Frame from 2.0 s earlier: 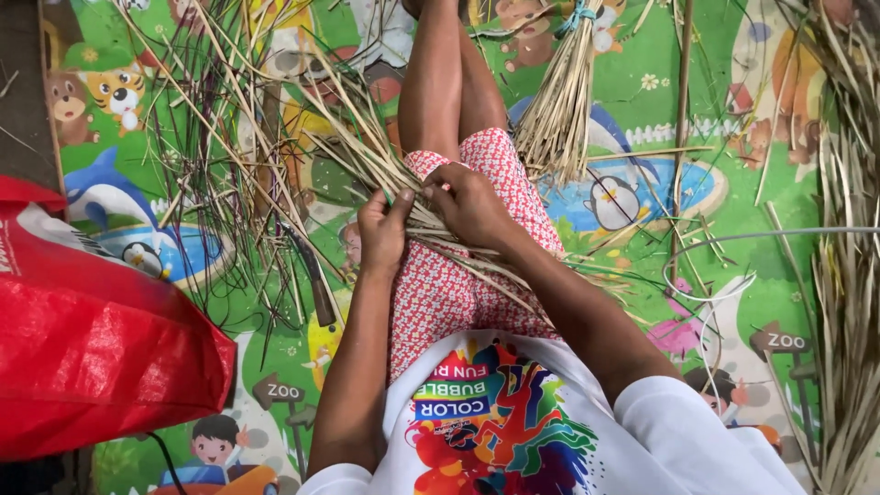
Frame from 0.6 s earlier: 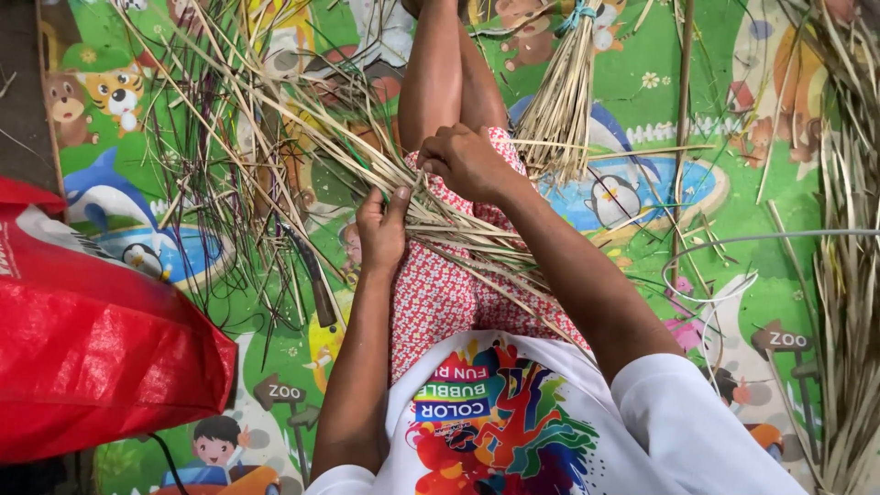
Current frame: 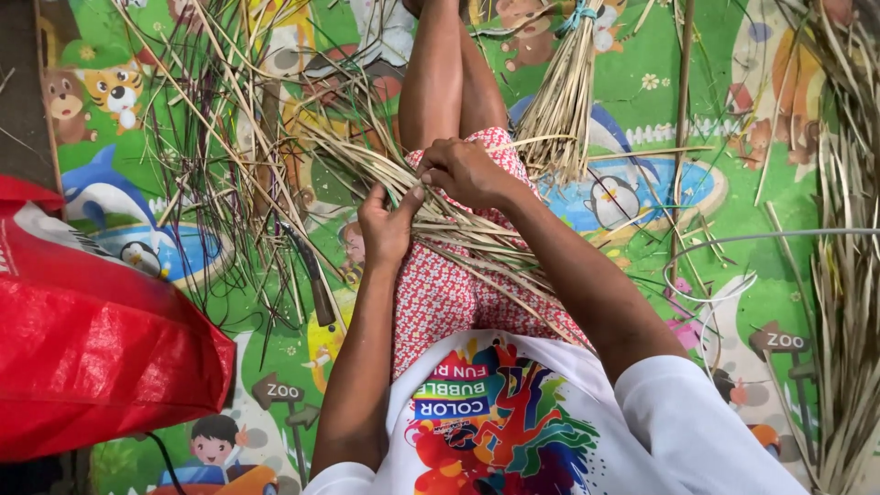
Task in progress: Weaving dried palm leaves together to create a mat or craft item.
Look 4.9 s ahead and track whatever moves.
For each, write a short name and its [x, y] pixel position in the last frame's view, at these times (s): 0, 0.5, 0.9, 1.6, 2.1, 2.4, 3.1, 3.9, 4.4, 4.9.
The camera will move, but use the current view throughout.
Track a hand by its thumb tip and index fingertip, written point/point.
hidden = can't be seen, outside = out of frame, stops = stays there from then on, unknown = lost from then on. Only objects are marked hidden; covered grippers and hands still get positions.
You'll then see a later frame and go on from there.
partly woven palm leaf bundle: [426, 213] [424, 214] [420, 214] [432, 220] [424, 210] [420, 212] [426, 210] [456, 214] [446, 213] [444, 214]
left hand: [429, 191]/[416, 187] [417, 188]/[413, 173] [395, 175]/[400, 183] [419, 185]/[407, 196] [415, 172]/[410, 209] [412, 171]/[385, 177] [395, 191]/[418, 171] [444, 188]/[441, 179] [450, 189]/[434, 160] [447, 191]/[441, 177]
right hand: [423, 178]/[430, 177] [422, 179]/[429, 179] [420, 181]/[430, 182] [449, 105]/[457, 109] [424, 240]/[447, 202] [431, 239]/[445, 208] [432, 239]/[446, 204] [581, 303]/[586, 254] [453, 230]/[456, 189] [448, 233]/[459, 199]

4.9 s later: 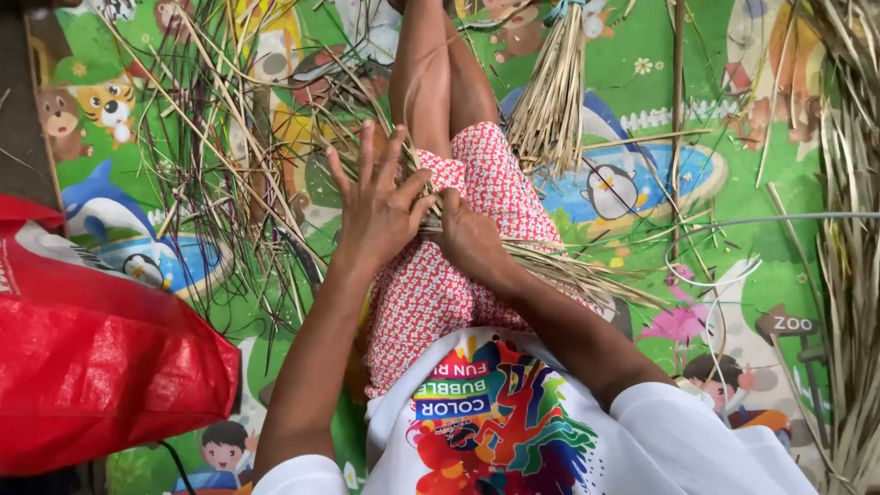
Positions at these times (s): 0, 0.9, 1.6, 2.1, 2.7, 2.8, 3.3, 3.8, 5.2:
partly woven palm leaf bundle: [432, 217] [410, 204] [405, 209] [403, 212] [410, 213] [409, 213] [412, 212] [438, 210] [442, 214]
left hand: [432, 194]/[427, 180] [362, 218]/[368, 232] [423, 215]/[418, 215] [387, 201]/[381, 201] [316, 209]/[313, 211] [284, 218]/[267, 224] [322, 220]/[349, 253] [313, 80]/[255, 92] [288, 202]/[278, 200]
right hand: [438, 236]/[447, 201] [424, 192]/[436, 148] [417, 209]/[425, 197] [405, 234]/[419, 196] [410, 232]/[425, 195] [410, 232]/[425, 197] [413, 239]/[427, 202] [416, 254]/[448, 202] [572, 105]/[573, 95]

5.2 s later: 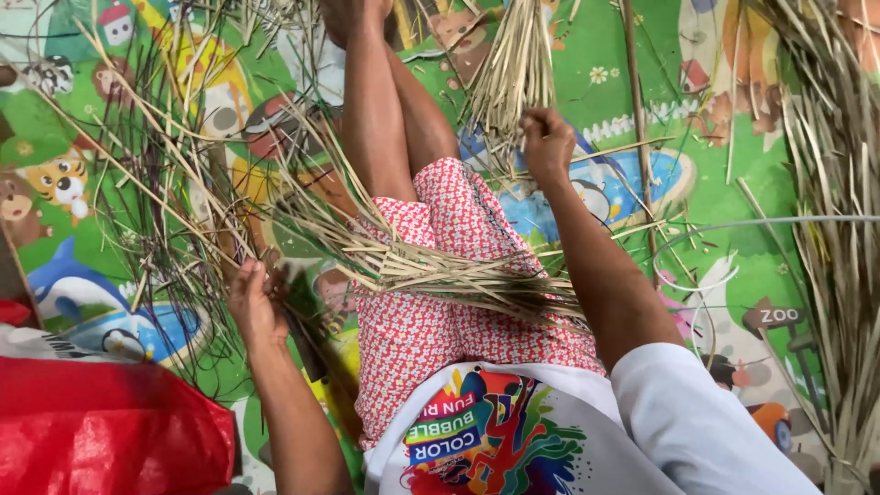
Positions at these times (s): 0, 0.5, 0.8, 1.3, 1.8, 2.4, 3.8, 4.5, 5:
dried palm leaf strip: hidden hidden hidden [425, 154] hidden hidden [276, 131] [269, 182] outside
left hand: [257, 263]/[248, 261] [252, 281]/[245, 277] [273, 267]/[262, 251] [356, 237]/[364, 230] [348, 236]/[355, 234] [378, 217]/[374, 195] [287, 174]/[280, 183] [241, 220]/[254, 244] outside
right hand: [526, 122]/[525, 112] [516, 119]/[514, 122] [451, 176]/[443, 168] [369, 239]/[373, 228] [373, 185]/[377, 188] [460, 116]/[457, 137] [302, 199]/[285, 190] [339, 182]/[336, 183] [472, 104]/[464, 104]

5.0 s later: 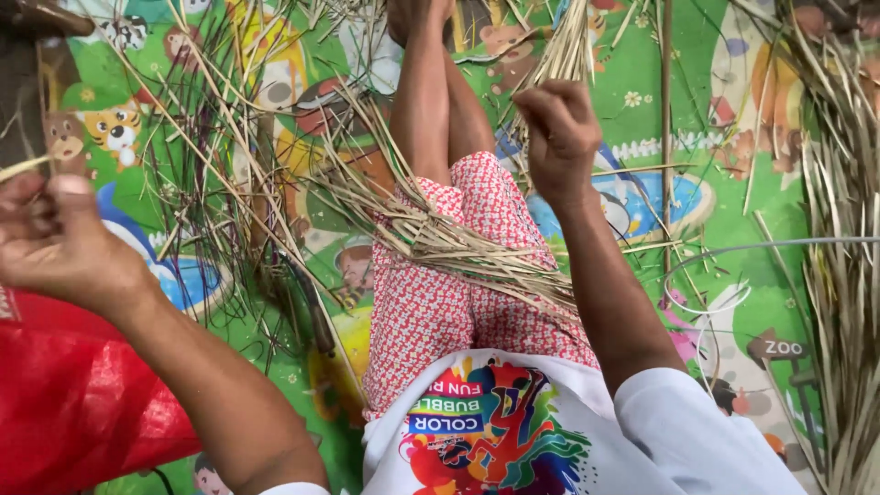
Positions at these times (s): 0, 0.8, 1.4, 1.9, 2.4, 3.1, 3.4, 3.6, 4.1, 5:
dried palm leaf strip: [22, 169] [190, 262] hidden hidden hidden hidden hidden hidden hidden hidden
thin split palm leaf strip: hidden [455, 117] [455, 114] [455, 114] [465, 102] [514, 176] [513, 178] [509, 172] [480, 165] [475, 172]
left hand: [66, 177]/[34, 183] [38, 305]/[50, 286] [345, 211]/[356, 179] [233, 237]/[160, 234] [452, 169]/[431, 157] [541, 157]/[517, 173] [501, 193]/[495, 198] [481, 172]/[476, 180] [436, 165]/[428, 162] [469, 186]/[459, 189]
right hand: [526, 100]/[519, 98] [451, 179]/[450, 189] [382, 258]/[366, 252] [572, 164]/[573, 161] [555, 175]/[556, 177] [500, 198]/[502, 193] [509, 181]/[520, 146] [514, 181]/[516, 178] [501, 184]/[504, 190] [479, 182]/[479, 177]

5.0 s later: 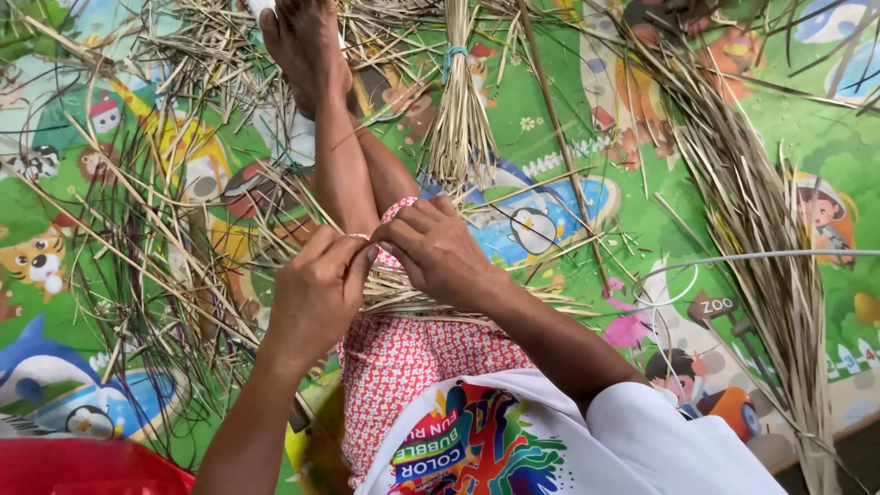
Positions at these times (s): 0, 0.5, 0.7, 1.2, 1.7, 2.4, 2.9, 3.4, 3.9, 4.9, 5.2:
thin split palm leaf strip: [366, 239] [371, 255] [382, 264] [337, 306] [406, 182] [373, 270] [380, 242] [367, 255] [254, 289] [53, 349] hidden
left hand: [372, 248]/[366, 252] [370, 270]/[374, 281] [378, 276]/[384, 306] [323, 333]/[332, 358] [398, 310]/[395, 316] [380, 269]/[384, 296] [332, 279]/[360, 269] [357, 252]/[366, 251] [149, 250]/[133, 248] [19, 312]/[12, 332] [208, 329]/[162, 292]
right hand: [376, 245]/[378, 239] [386, 255]/[373, 252] [386, 246]/[380, 239] [471, 153]/[463, 156] [392, 290]/[384, 292] [385, 262]/[375, 271] [405, 233]/[394, 254] [383, 263]/[379, 259] [383, 323]/[386, 321] [478, 205]/[474, 208] [460, 226]/[460, 222]

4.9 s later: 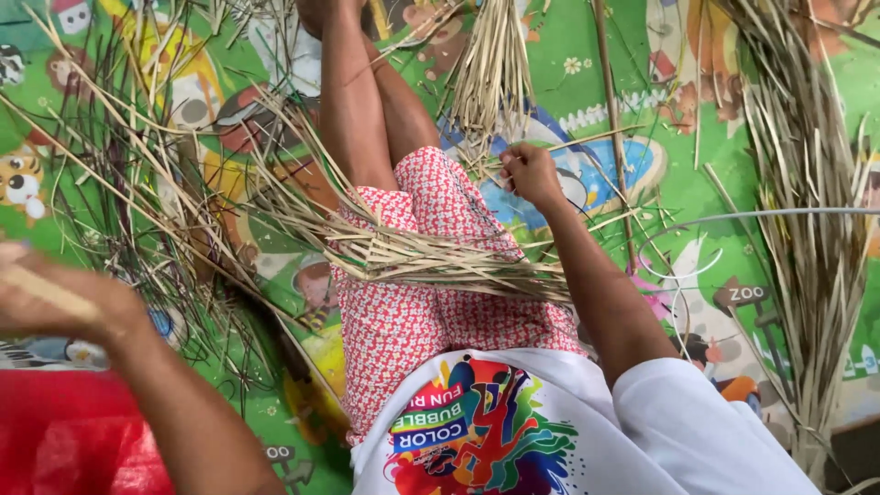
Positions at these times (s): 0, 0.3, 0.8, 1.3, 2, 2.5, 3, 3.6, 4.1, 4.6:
dried palm leaf strip: hidden hidden hidden hidden [424, 201] [332, 198] [412, 185] [359, 236] [295, 205] [321, 218]
left hand: [12, 248]/[7, 268] [215, 273]/[165, 232] [307, 225]/[299, 186] [155, 216]/[173, 226] [421, 198]/[406, 205] [256, 190]/[258, 202] [224, 211]/[211, 216] [345, 241]/[337, 246] [164, 242]/[167, 259] unknown
right hand: [505, 158]/[501, 162] [483, 180]/[483, 175] [398, 206]/[393, 201] [452, 171]/[445, 159] [470, 199]/[418, 153] [465, 173]/[465, 182] [441, 186]/[445, 194] [382, 228]/[388, 229] [424, 168]/[436, 176] [510, 137]/[509, 137]

